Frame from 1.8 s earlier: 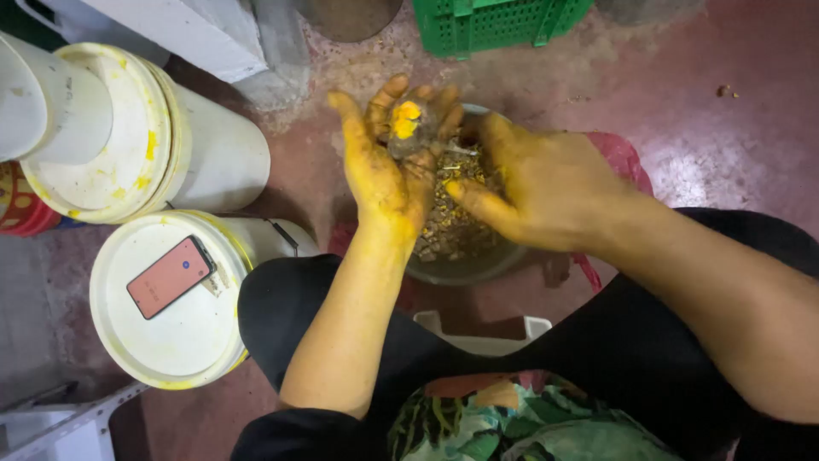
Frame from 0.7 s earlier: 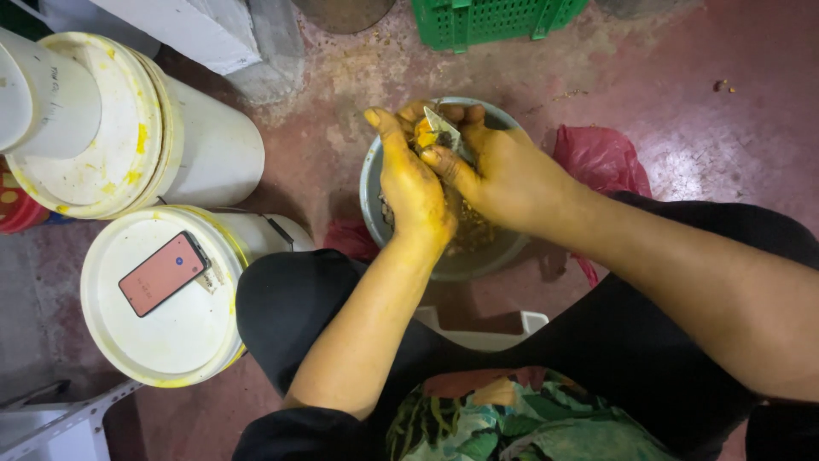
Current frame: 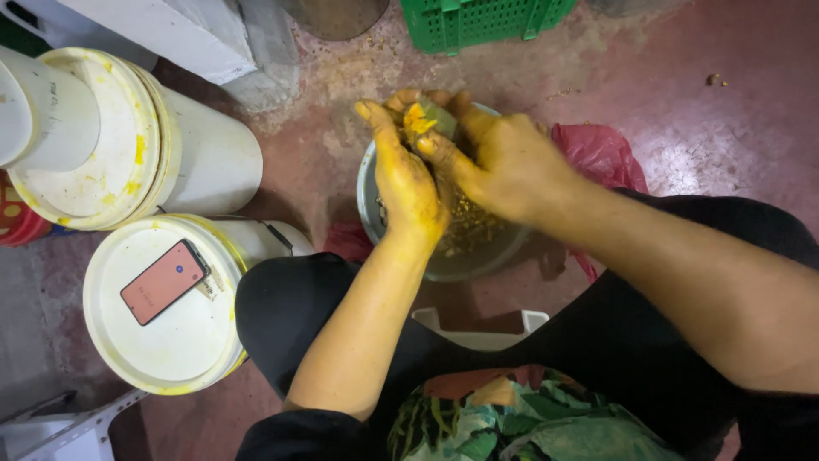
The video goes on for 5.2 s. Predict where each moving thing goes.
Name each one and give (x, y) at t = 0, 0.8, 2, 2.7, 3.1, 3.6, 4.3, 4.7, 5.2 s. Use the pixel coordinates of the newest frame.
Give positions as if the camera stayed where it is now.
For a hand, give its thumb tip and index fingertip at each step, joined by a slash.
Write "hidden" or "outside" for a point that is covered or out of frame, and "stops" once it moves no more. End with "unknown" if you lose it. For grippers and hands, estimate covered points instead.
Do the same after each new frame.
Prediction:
turmeric root: (418, 125) (420, 128) (414, 114) (424, 132) (428, 139) (420, 116) (440, 138) (440, 136) (435, 125)
small knife: (443, 122) (448, 121) (465, 94) (448, 123) (433, 154) (456, 136) (463, 129) (440, 145) (499, 117)
left hand: (366, 96)/(427, 88) (334, 119)/(418, 91) (392, 80)/(414, 72) (404, 86)/(420, 102) (375, 99)/(447, 117) (403, 99)/(419, 78) (386, 113)/(437, 112) (385, 112)/(436, 113) (431, 90)/(425, 110)
right hand: (420, 139)/(450, 132) (419, 170)/(460, 137) (469, 123)/(480, 111) (423, 170)/(453, 138) (432, 181)/(438, 160) (468, 173)/(468, 141) (440, 172)/(454, 129) (440, 172)/(461, 205) (472, 140)/(481, 145)

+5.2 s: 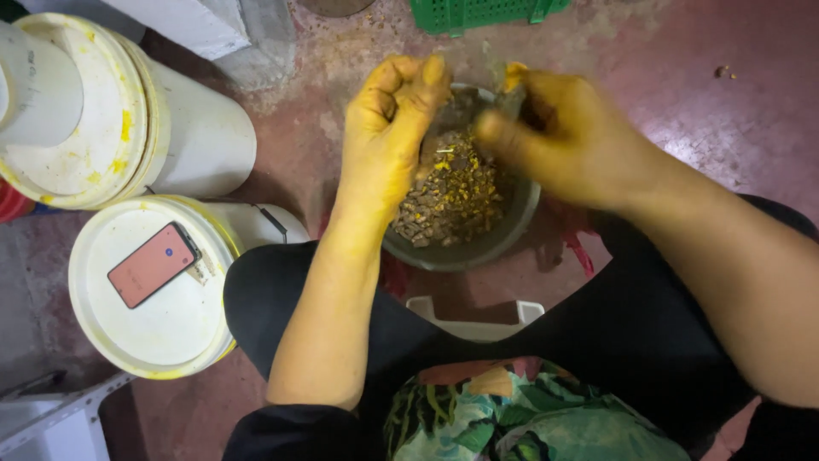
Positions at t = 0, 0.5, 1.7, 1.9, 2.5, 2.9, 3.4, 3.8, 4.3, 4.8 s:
turmeric root: (442, 109) (453, 113) (446, 116) (443, 114) (444, 117) (439, 120) (432, 127) stops
small knife: (509, 102) (482, 94) (465, 143) (465, 137) (473, 92) (460, 114) (462, 111) (448, 124) (458, 118) (451, 138)
left hand: (439, 70)/(432, 93) (443, 85)/(464, 76) (425, 74)/(452, 109) (422, 84)/(451, 96) (409, 62)/(459, 63) (401, 79)/(452, 76) (397, 93)/(433, 92) (402, 99)/(442, 100) (406, 81)/(429, 92) (400, 93)/(430, 97)
right hand: (480, 127)/(488, 133) (476, 122)/(468, 129) (447, 168)/(491, 169) (448, 159)/(493, 179) (440, 158)/(489, 112) (439, 159)/(458, 134) (431, 166)/(459, 117) (430, 172)/(456, 159) (431, 177)/(464, 123) (431, 172)/(448, 148)

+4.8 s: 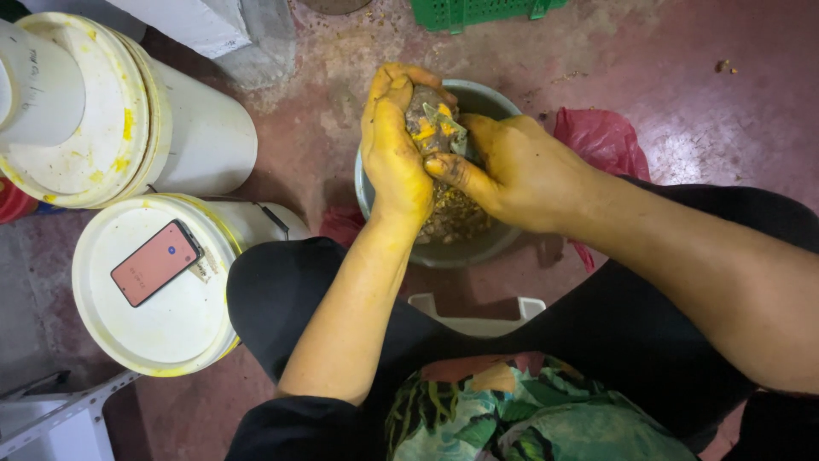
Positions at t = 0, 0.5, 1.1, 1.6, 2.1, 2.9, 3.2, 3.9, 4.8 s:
turmeric root: (430, 120) (434, 119) (399, 87) (421, 169) (417, 162) (411, 147) (415, 134) (386, 143) (432, 158)
small knife: (454, 131) (444, 152) (526, 106) (537, 189) (571, 189) (565, 180) (563, 178) hidden (427, 161)
left hand: (404, 85)/(433, 89) (408, 89)/(435, 93) (426, 94)/(389, 66) (421, 193)/(425, 124) (368, 188)/(408, 151) (399, 152)/(437, 115) (406, 158)/(428, 98) (388, 104)/(394, 126) (403, 110)/(445, 100)
right hand: (435, 165)/(451, 141) (436, 175)/(481, 189) (531, 125)/(531, 112) (544, 207)/(552, 202) (559, 205)/(565, 212) (528, 212)/(541, 222) (570, 220)/(574, 212) (470, 164)/(467, 139) (447, 187)/(426, 112)

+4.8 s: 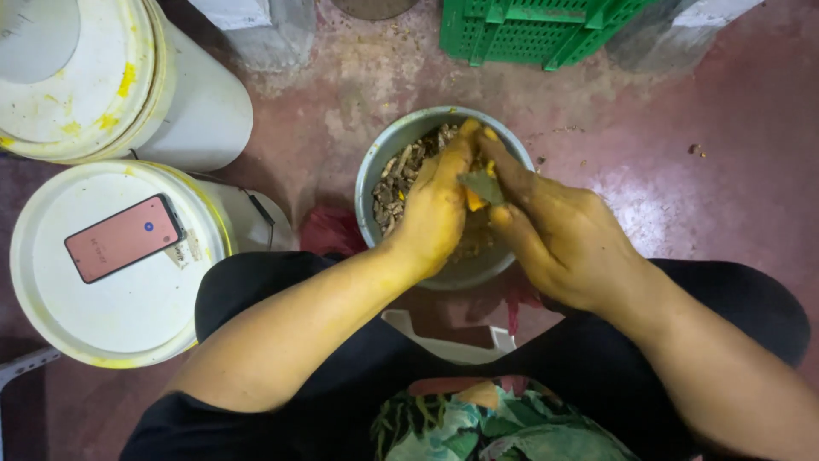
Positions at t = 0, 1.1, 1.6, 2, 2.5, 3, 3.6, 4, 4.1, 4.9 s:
turmeric root: (477, 183) (481, 175) (473, 151) (452, 164) (471, 182) (467, 173) (465, 172) (474, 177) (471, 169) (462, 149)
small knife: (484, 187) (490, 174) (525, 171) (503, 187) (482, 196) (480, 193) (471, 185) (484, 137) (488, 148) (475, 153)
left hand: (464, 133)/(498, 131) (458, 115)/(476, 171) (470, 146)/(449, 125) (422, 99)/(488, 114) (450, 124)/(468, 146) (442, 125)/(471, 132) (436, 122)/(454, 152) (447, 124)/(463, 151) (454, 124)/(476, 122) (436, 126)/(450, 130)
right hand: (500, 216)/(492, 140) (504, 204)/(490, 140) (531, 167)/(499, 175) (517, 214)/(528, 121) (490, 220)/(495, 133) (488, 212)/(490, 126) (483, 204)/(479, 128) (497, 172)/(479, 120) (501, 175)/(490, 112) (480, 176)/(478, 115)

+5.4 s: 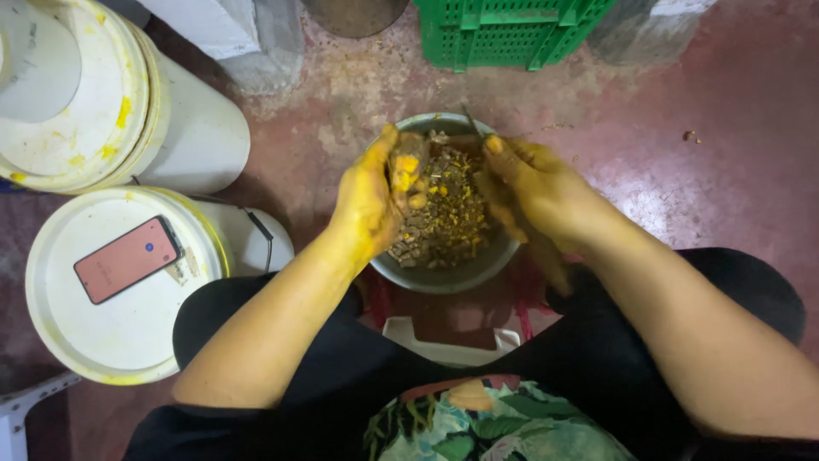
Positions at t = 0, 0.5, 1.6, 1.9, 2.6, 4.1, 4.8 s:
turmeric root: (408, 165) (427, 135) (436, 150) (439, 150) (438, 161) (433, 164) (433, 149)
small knife: (488, 147) (455, 117) (457, 137) (451, 141) hidden (457, 165) (450, 180)
left hand: (392, 128)/(406, 148) (425, 99)/(430, 104) (422, 106)/(435, 115) (420, 114)/(446, 117) (422, 127)/(446, 131) (434, 137)/(448, 126) (426, 124)/(444, 103)
right hand: (486, 141)/(479, 174) (459, 136)/(472, 135) (435, 160)/(461, 129) (438, 168)/(466, 140) (441, 173)/(461, 155) (440, 181)/(470, 164) (434, 198)/(467, 190)

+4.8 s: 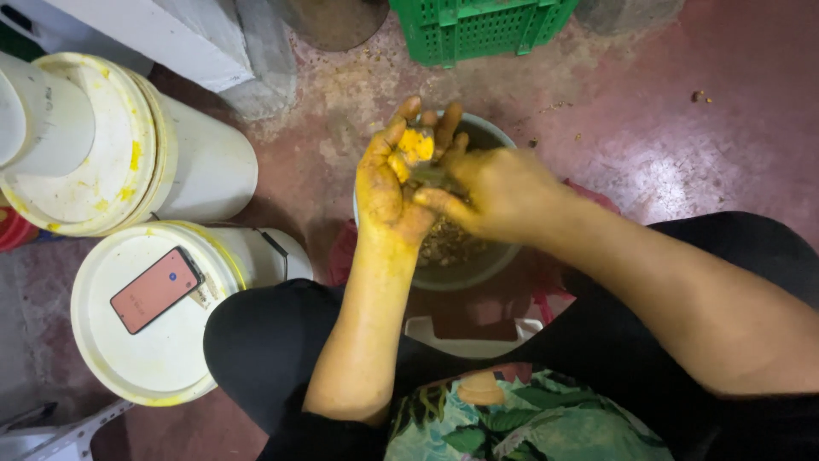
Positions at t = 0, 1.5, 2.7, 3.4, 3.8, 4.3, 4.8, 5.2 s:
turmeric root: (413, 149) (409, 149) (415, 156) (423, 149) (420, 148) (411, 143) (420, 130) (414, 126)
small knife: (434, 175) (434, 139) (416, 178) (446, 131) (431, 158) (451, 141) (458, 121) (464, 128)
left hand: (403, 125)/(417, 102) (386, 122)/(408, 106) (353, 135)/(412, 120) (412, 122)/(420, 117) (410, 113)/(424, 108) (391, 127)/(402, 113) (381, 102)/(422, 124) (384, 104)/(420, 106)
right hand: (419, 195)/(454, 183) (422, 163)/(440, 151) (420, 188)/(443, 193) (427, 164)/(450, 114) (415, 172)/(442, 143) (454, 167)/(468, 155) (466, 134)/(492, 173) (460, 155)/(461, 128)

